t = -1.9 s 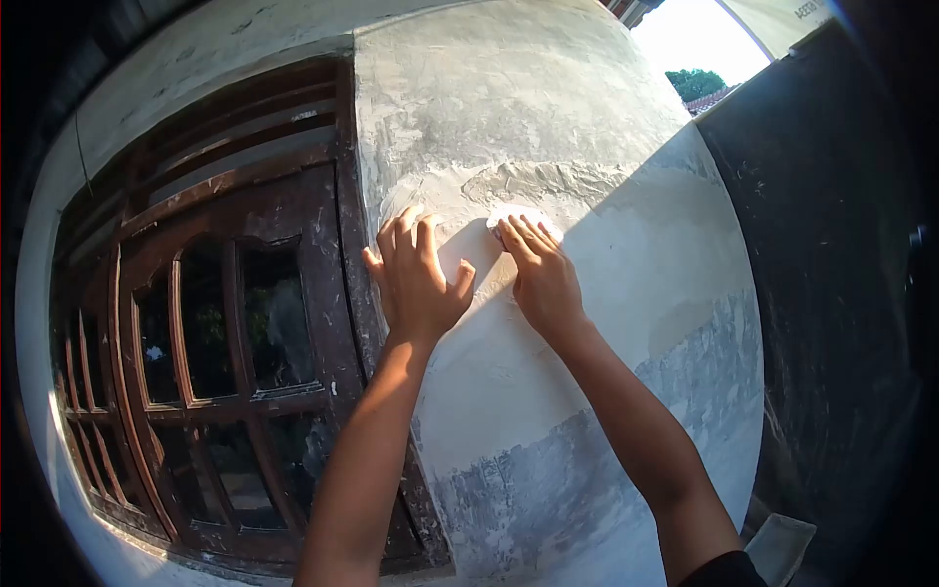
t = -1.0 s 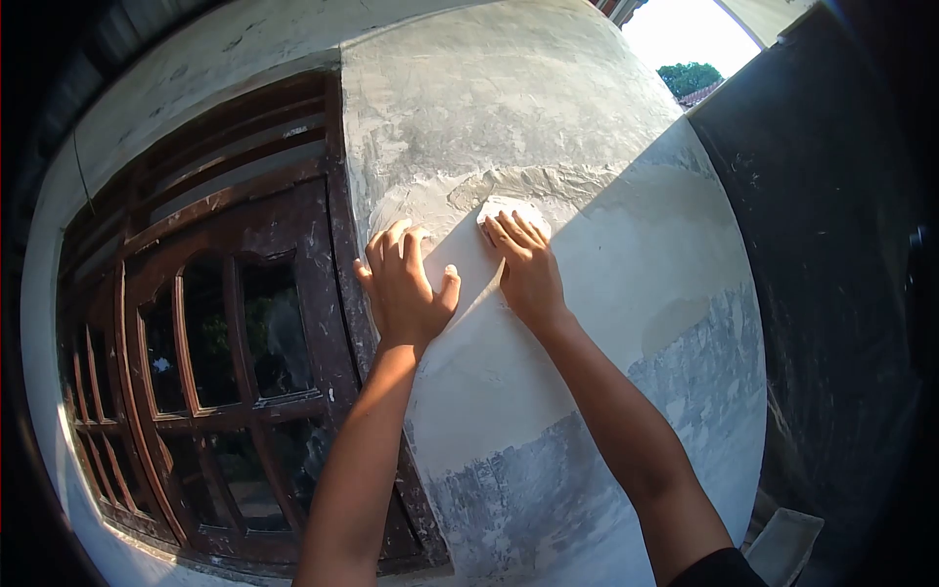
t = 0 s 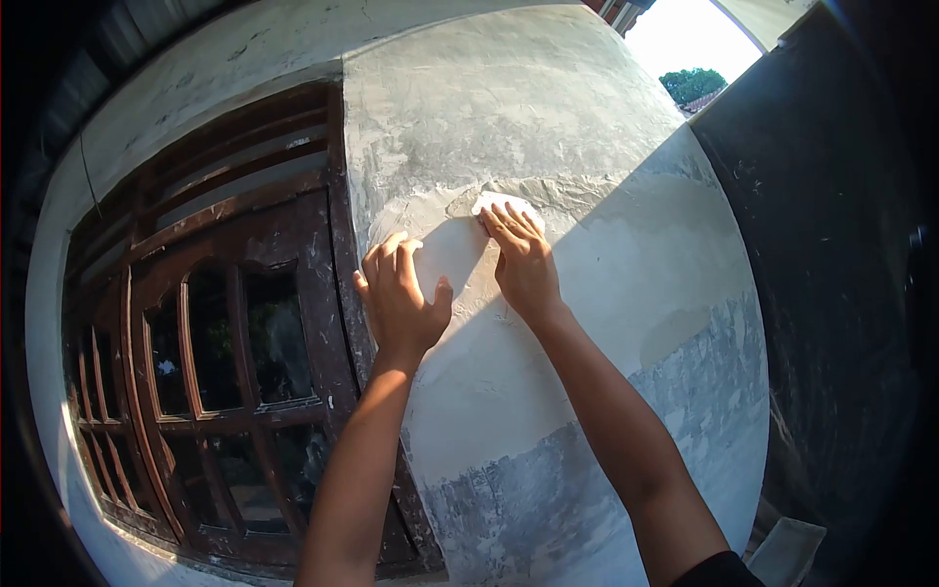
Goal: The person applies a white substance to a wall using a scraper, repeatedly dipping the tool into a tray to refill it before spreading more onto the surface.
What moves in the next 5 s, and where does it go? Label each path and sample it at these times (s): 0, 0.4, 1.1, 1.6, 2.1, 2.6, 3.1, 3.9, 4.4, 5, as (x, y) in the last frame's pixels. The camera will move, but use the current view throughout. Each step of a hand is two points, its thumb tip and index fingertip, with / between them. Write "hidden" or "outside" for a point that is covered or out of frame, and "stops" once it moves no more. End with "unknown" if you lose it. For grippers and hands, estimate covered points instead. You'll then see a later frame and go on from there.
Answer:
red and white plastic scraper: (508, 214) (504, 194) (518, 181) (547, 204) (647, 261) (795, 297) (852, 358) (814, 512) (784, 561) (781, 556)
left hand: (441, 283)/(414, 244) (441, 284)/(415, 249) (436, 283)/(415, 248) (448, 282)/(425, 246) (577, 282)/(575, 248) (765, 299)/(764, 274) (826, 360)/(827, 343) (797, 503)/(800, 491) (759, 572)/(761, 564) (746, 582)/outside
right hand: (505, 245)/(486, 210) (523, 188)/(524, 147) (524, 166)/(532, 137) (563, 188)/(575, 156) (667, 250)/(671, 234) (807, 286)/(811, 272) (861, 348)/(861, 341) (823, 508)/(823, 504) (792, 558)/(790, 556) (784, 558)/(784, 549)

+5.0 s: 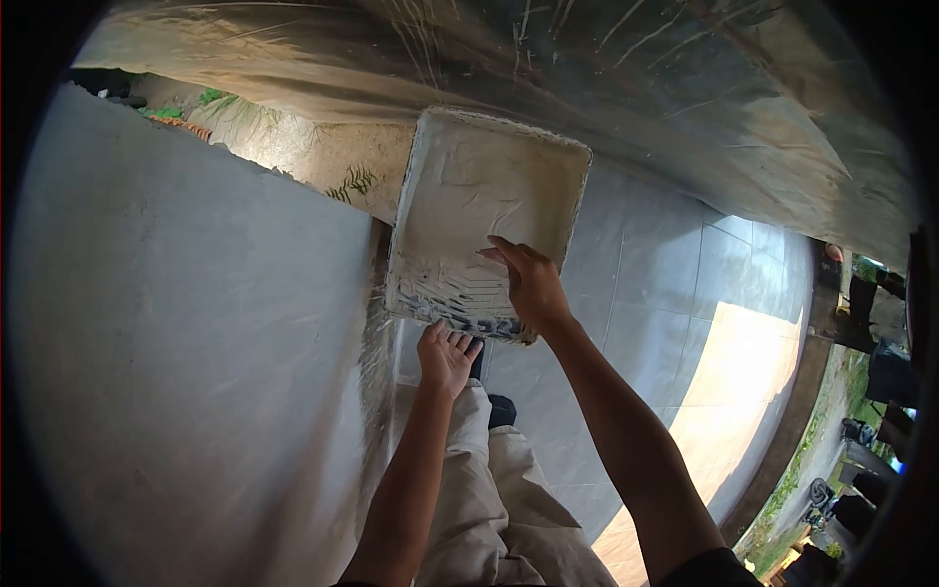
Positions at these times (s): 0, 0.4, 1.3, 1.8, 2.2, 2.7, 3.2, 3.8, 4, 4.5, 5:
red and white plastic scraper: (497, 260) (483, 250) (474, 252) (474, 255) (477, 261) (477, 265) (480, 271) (531, 296) (559, 310) (736, 363) hidden
right hand: (513, 263)/(497, 239) (502, 257)/(479, 232) (490, 248)/(467, 231) (493, 252)/(470, 235) (495, 259)/(471, 238) (496, 264)/(474, 240) (498, 275)/(479, 252) (540, 291)/(536, 268) (586, 294)/(578, 275) (781, 369)/(781, 316) unknown

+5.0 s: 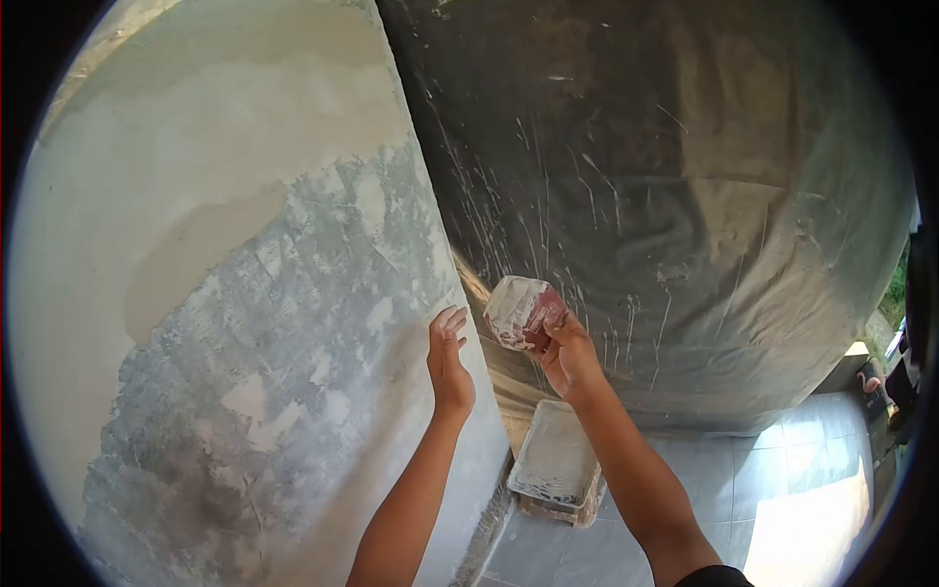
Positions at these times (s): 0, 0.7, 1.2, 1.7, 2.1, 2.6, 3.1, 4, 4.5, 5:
red and white plastic scraper: (524, 314) (127, 217) hidden hidden hidden hidden hidden hidden hidden hidden
left hand: (447, 328)/(455, 308) (47, 301)/(54, 242) unknown
right hand: (548, 322)/(542, 303) (145, 220)/(149, 179) unknown

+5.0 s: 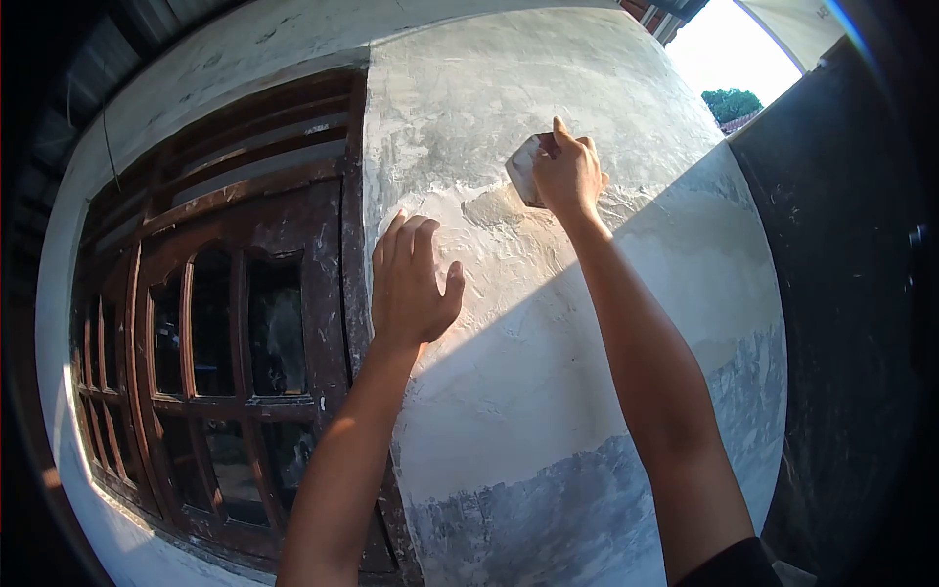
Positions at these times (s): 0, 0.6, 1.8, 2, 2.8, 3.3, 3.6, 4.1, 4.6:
red and white plastic scraper: (536, 170) (556, 195) (555, 164) (536, 192) (568, 204) (581, 200) (597, 183) (558, 204) (640, 248)
left hand: (451, 267)/(434, 224) (453, 269)/(437, 223) (455, 271)/(441, 227) (454, 271)/(438, 226) (457, 270)/(443, 226) (455, 271)/(444, 226) (456, 272)/(445, 228) (454, 270)/(442, 226) (491, 269)/(477, 221)
right hand: (538, 159)/(549, 126) (560, 183)/(573, 150) (552, 149)/(562, 119) (545, 176)/(549, 146) (589, 189)/(599, 160) (587, 188)/(600, 156) (596, 165)/(607, 138) (578, 191)/(595, 161) (656, 237)/(670, 201)

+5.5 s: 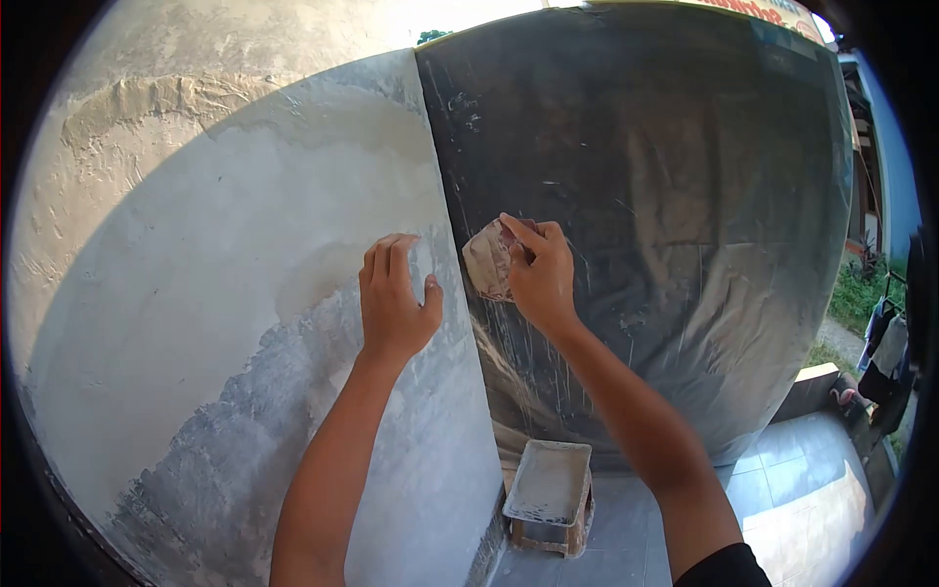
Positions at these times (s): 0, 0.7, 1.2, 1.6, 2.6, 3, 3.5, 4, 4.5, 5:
red and white plastic scraper: (496, 260) (568, 346) (572, 417) (567, 455) (547, 476) (540, 476) (543, 480) (533, 476) (534, 484) (522, 474)
left hand: (425, 282)/(418, 241) (528, 361)/(523, 336) (538, 420)/(534, 405) (542, 473)/(538, 463) (526, 502)/(525, 520) (528, 505)/(528, 521) (525, 507)/(529, 520) (522, 506)/(524, 520) (520, 505)/(522, 519) (512, 506)/(514, 518)
right hand: (518, 250)/(505, 221) (580, 345)/(591, 316) (580, 413)/(587, 400) (575, 451)/(579, 442) (555, 476)/(548, 470) (548, 478)/(540, 471) (551, 481)/(543, 472) (541, 477)/(534, 468) (543, 486)/(538, 474) (530, 477)/(524, 466)

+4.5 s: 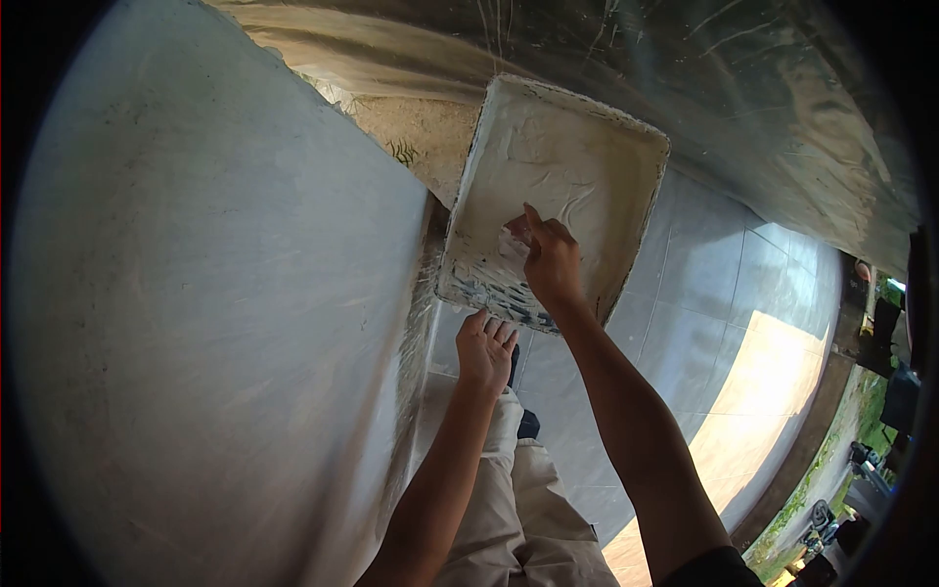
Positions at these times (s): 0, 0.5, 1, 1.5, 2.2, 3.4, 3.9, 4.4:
red and white plastic scraper: (516, 235) (483, 212) (491, 212) (482, 237) (475, 260) (801, 493) hidden hidden
left hand: (481, 309)/(483, 309) (459, 308)/(466, 305) (459, 303)/(465, 302) (456, 302)/(465, 302) (444, 307)/(470, 296) outside/(558, 477) unknown
right hand: (539, 243)/(527, 206) (507, 220)/(489, 187) (512, 223)/(498, 187) (503, 243)/(491, 206) (496, 265)/(485, 229) (815, 494)/(832, 461) unknown

